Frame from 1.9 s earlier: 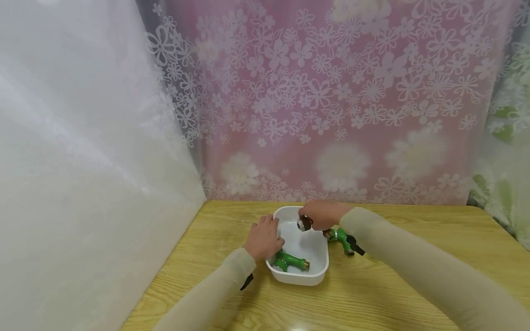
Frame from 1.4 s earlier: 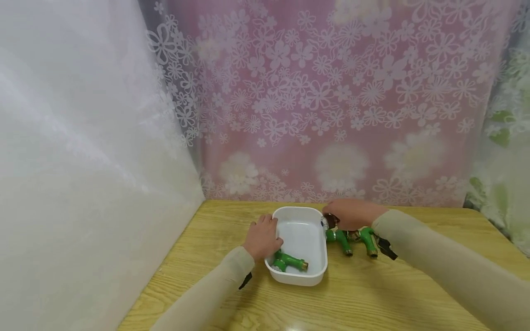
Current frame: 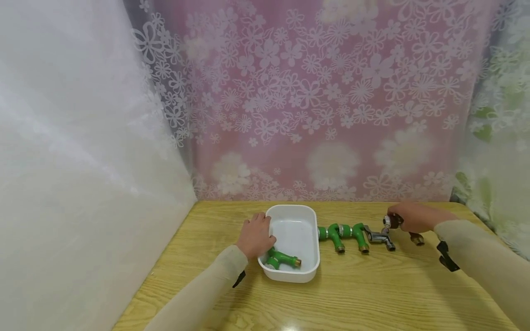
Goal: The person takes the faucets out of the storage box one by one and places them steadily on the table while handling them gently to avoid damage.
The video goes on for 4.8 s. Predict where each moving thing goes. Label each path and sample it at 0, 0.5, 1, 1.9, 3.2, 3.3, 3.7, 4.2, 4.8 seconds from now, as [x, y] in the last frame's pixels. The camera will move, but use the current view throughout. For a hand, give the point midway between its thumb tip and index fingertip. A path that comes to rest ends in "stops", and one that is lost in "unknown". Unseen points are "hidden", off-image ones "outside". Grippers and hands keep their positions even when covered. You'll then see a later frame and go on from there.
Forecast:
brown faucet: [404, 224] [412, 228] [411, 233] [411, 232] hidden hidden [409, 229] stops
right hand: [398, 224] [408, 227] [408, 227] [404, 227] [350, 223] [344, 224] [325, 228] [310, 235] [291, 247]

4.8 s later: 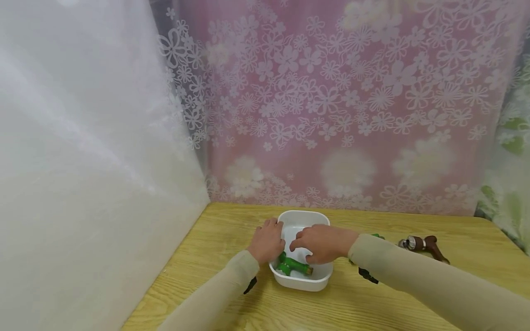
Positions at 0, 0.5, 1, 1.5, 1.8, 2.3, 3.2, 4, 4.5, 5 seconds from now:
green faucet: [293, 266] [293, 266] [292, 266] [296, 269] [297, 269] [300, 263] [329, 242] [373, 233] [403, 232] [429, 234]
right hand: [303, 255] [294, 264] [293, 267] [294, 267] [294, 268] [300, 264] [327, 244] [371, 234] [399, 233] [423, 233]

